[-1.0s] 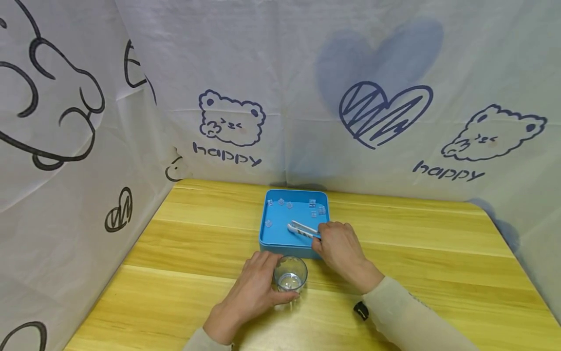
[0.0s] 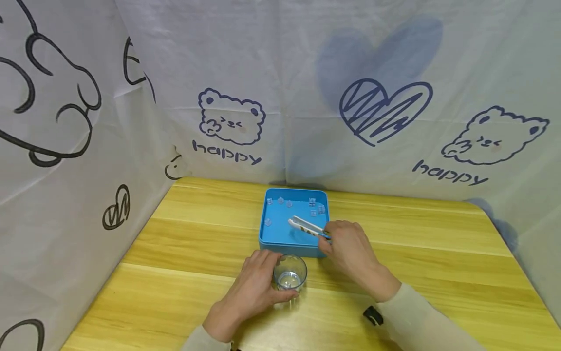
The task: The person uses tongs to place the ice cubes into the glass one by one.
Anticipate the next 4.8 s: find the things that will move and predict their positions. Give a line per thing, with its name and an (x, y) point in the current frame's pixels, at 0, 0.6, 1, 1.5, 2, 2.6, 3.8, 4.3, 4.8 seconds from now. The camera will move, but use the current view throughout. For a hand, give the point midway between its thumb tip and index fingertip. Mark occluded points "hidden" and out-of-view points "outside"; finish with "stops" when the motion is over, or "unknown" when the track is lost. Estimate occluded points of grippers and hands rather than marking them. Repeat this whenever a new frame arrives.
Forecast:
white-tipped tongs: (313, 229) (316, 234) (319, 250) (319, 266) (321, 271) (321, 275) (321, 277) (330, 254) (328, 230)
clear ice cube: (292, 219) (292, 222) (290, 236) (289, 252) (289, 259) (290, 263) hidden hidden hidden
right hand: (323, 237) (326, 241) (327, 255) (331, 270) (331, 276) (330, 278) (331, 279) (339, 259) (336, 236)

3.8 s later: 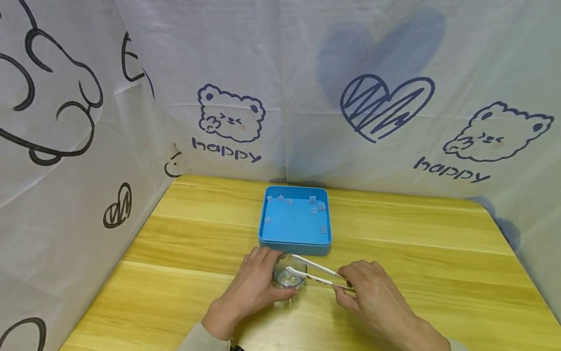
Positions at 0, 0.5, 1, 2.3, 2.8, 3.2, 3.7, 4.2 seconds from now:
white-tipped tongs: (323, 274) (331, 252) (329, 227) (303, 219) (294, 219) (288, 221) stops
right hand: (333, 276) (340, 257) (337, 233) (314, 225) (303, 225) (297, 227) stops

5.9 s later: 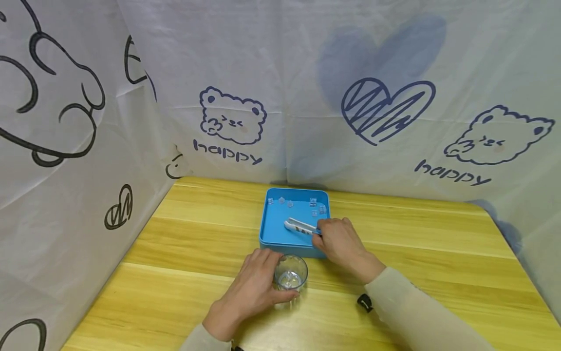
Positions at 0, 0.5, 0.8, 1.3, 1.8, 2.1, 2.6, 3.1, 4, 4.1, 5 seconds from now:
white-tipped tongs: (306, 227) (310, 227) (314, 228) (321, 238) (322, 263) (322, 270) (321, 275) (321, 275) (322, 274) (322, 270) (328, 230)
clear ice cube: (288, 222) (291, 220) (293, 220) (295, 226) (291, 251) (291, 259) (291, 265) (290, 265) hidden hidden hidden
right hand: (316, 234) (321, 234) (326, 235) (330, 245) (332, 268) (332, 275) (331, 279) (331, 279) (332, 277) (333, 276) (339, 241)

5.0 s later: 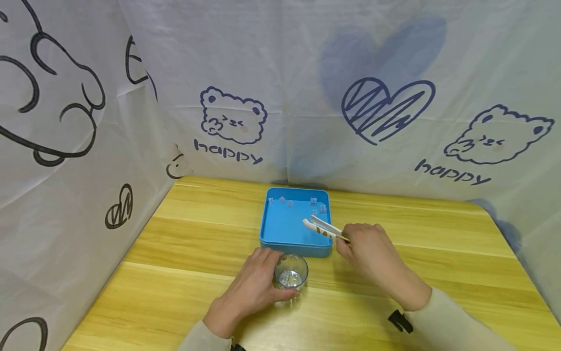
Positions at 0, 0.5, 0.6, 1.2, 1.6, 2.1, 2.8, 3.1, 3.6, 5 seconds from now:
white-tipped tongs: (328, 229) (327, 227) (327, 228) (317, 230) (317, 228) (312, 234) (319, 227) stops
right hand: (340, 240) (337, 235) (336, 236) (321, 235) (323, 235) (319, 238) (329, 233) stops

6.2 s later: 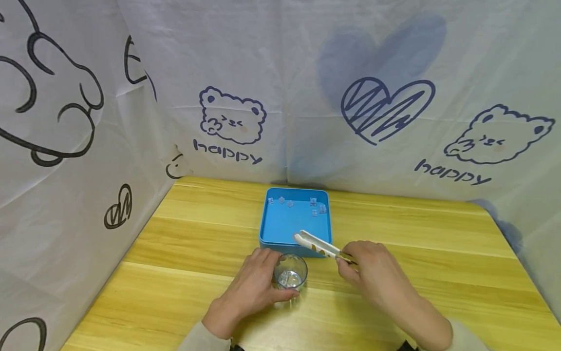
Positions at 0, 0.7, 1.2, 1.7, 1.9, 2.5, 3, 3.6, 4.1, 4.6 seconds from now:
white-tipped tongs: (325, 248) (326, 271) (324, 272) (324, 273) (324, 273) (325, 274) (324, 274) (324, 273) (325, 273) (331, 251)
clear ice cube: (299, 235) (296, 257) (294, 259) hidden hidden hidden hidden hidden hidden hidden
right hand: (335, 256) (334, 276) (334, 279) (334, 278) (334, 278) (334, 280) (334, 280) (334, 278) (335, 278) (338, 257)

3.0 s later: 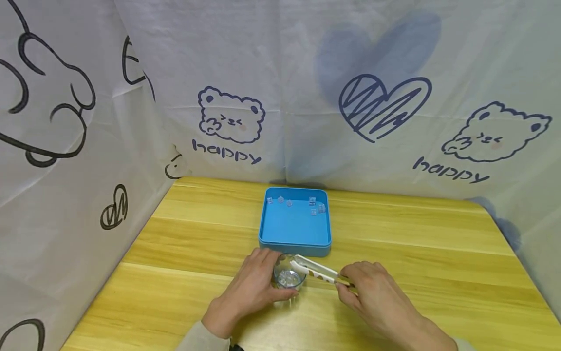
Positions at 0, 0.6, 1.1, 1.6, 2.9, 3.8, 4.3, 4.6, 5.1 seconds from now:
white-tipped tongs: (323, 272) (324, 270) (324, 271) (330, 248) (327, 209) (319, 212) (317, 214) stops
right hand: (333, 277) (333, 275) (334, 276) (338, 254) (336, 220) (327, 222) (325, 225) stops

